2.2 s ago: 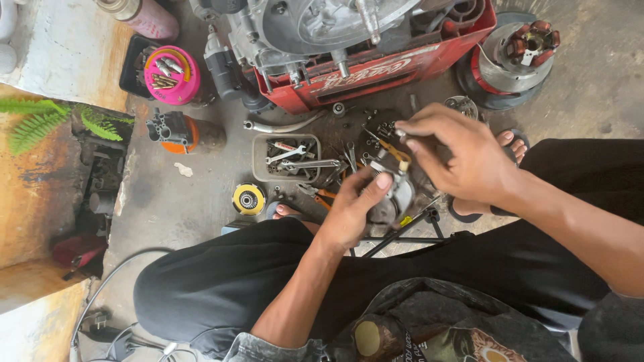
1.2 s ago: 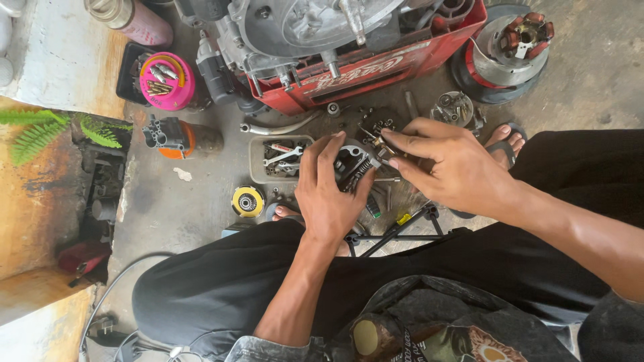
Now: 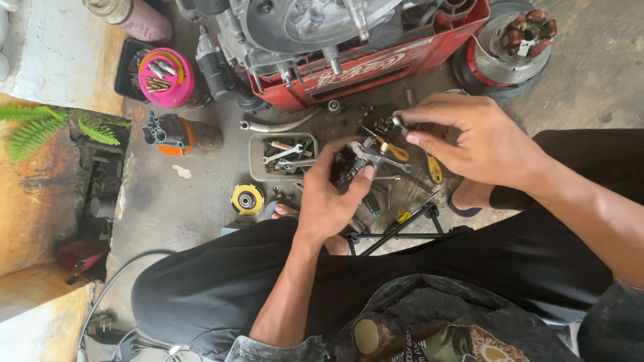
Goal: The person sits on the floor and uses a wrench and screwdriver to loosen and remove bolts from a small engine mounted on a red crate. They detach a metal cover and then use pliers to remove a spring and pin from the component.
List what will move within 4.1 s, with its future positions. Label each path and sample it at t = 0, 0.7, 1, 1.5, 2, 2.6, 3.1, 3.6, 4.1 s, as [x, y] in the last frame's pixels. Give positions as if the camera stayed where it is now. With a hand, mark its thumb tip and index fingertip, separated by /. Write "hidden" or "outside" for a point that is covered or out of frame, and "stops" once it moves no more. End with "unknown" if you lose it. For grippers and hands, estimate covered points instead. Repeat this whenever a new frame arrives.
silver ring wrench: [401, 124] [422, 170] [421, 172] [420, 169] [400, 149] [404, 137] [433, 168] [434, 172] [406, 150]
left hand: [370, 175]/[360, 148] [367, 171]/[351, 139] [368, 167]/[353, 143] [370, 168]/[353, 142] [372, 173]/[358, 144] [374, 175]/[342, 134] [375, 174]/[343, 139] [379, 177]/[346, 149] [377, 179]/[343, 135]
right hand: [411, 144]/[398, 122] [408, 166]/[392, 142] [408, 170]/[392, 145] [409, 166]/[391, 138] [412, 148]/[390, 141] [415, 154]/[397, 133] [412, 164]/[399, 144] [417, 164]/[400, 146] [418, 155]/[402, 145]

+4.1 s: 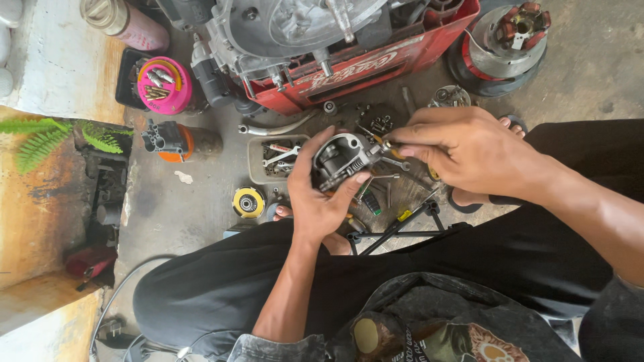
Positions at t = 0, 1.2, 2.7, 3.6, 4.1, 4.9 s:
grey metal engine cover with spring and shaft: [341, 161] [341, 156] [346, 154] [343, 162] [369, 174] [348, 157]
silver ring wrench: [394, 149] [393, 128] [398, 122] [394, 137] stops
left hand: [367, 178]/[332, 136] [363, 172]/[329, 138] [367, 171]/[333, 138] [370, 176]/[330, 143] [359, 164]/[381, 188] [361, 170]/[334, 150]
right hand: [407, 153]/[391, 144] [404, 149]/[389, 126] [405, 142]/[396, 129] [406, 148]/[394, 137] [407, 141]/[392, 139] [407, 152]/[397, 143]

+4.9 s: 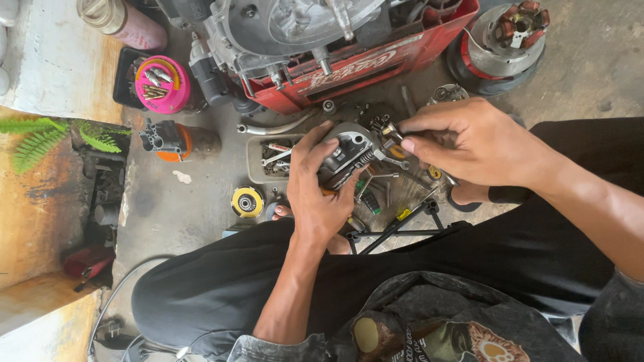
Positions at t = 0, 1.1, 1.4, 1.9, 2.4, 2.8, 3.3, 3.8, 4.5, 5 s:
grey metal engine cover with spring and shaft: [348, 155] [364, 168] [341, 156] [351, 155] [362, 160] [344, 154] [349, 156] [350, 156] [343, 156] [352, 157]
silver ring wrench: [399, 137] [397, 141] [403, 120] [423, 161] [397, 136] [403, 118] [399, 132] [398, 132] [397, 126] [399, 136]
left hand: [361, 169]/[335, 148] [356, 167]/[360, 159] [364, 173]/[328, 143] [354, 170]/[339, 154] [360, 171]/[349, 147] [360, 174]/[332, 144] [362, 171]/[338, 153] [366, 175]/[339, 144] [365, 171]/[335, 146] [367, 174]/[345, 158]
right hand: [407, 150]/[397, 141] [406, 140]/[391, 139] [411, 138]/[398, 127] [406, 153]/[391, 142] [407, 138]/[396, 135] [412, 131]/[401, 124] [405, 148]/[391, 133] [405, 142]/[397, 132] [406, 143]/[390, 124] [408, 150]/[389, 127]

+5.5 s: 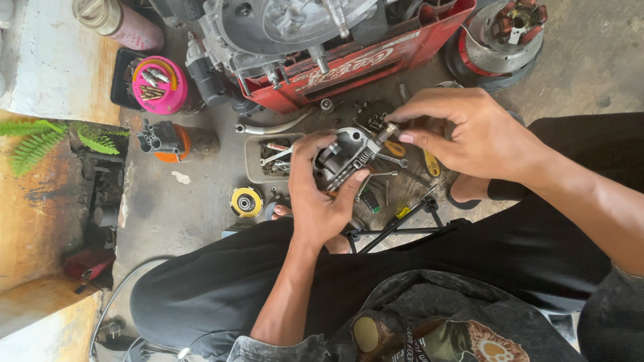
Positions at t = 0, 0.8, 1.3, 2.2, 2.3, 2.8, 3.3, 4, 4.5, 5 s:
grey metal engine cover with spring and shaft: [344, 158] [357, 162] stops
silver ring wrench: [395, 129] [429, 122] [432, 120] [433, 124] stops
left hand: [365, 176]/[335, 145] [362, 173]/[350, 151] [364, 172]/[353, 152] [365, 173]/[354, 151] [366, 172]/[355, 152] [362, 168]/[350, 145] [362, 170]/[350, 147] [366, 172]/[356, 153] [368, 173]/[357, 153] [363, 170]/[351, 147]
right hand: [402, 144]/[392, 128] [398, 145]/[398, 147] [399, 141]/[400, 146] [398, 144]/[404, 156] [400, 146]/[404, 154] [405, 145]/[410, 158] [403, 146]/[400, 155] [398, 147]/[407, 160] [399, 149]/[403, 158] [403, 151]/[402, 160]

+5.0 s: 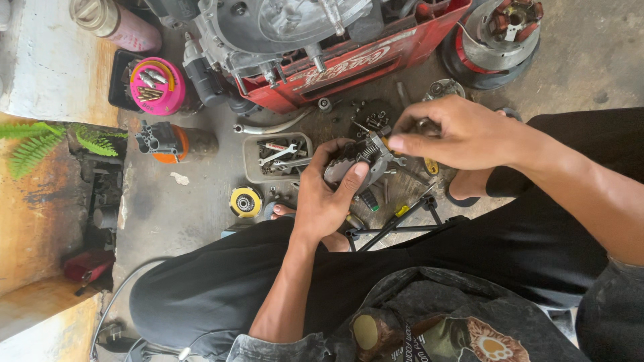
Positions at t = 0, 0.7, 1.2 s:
right hand: [399, 148]/[398, 157] [403, 148]/[411, 164] [403, 149]/[408, 163]

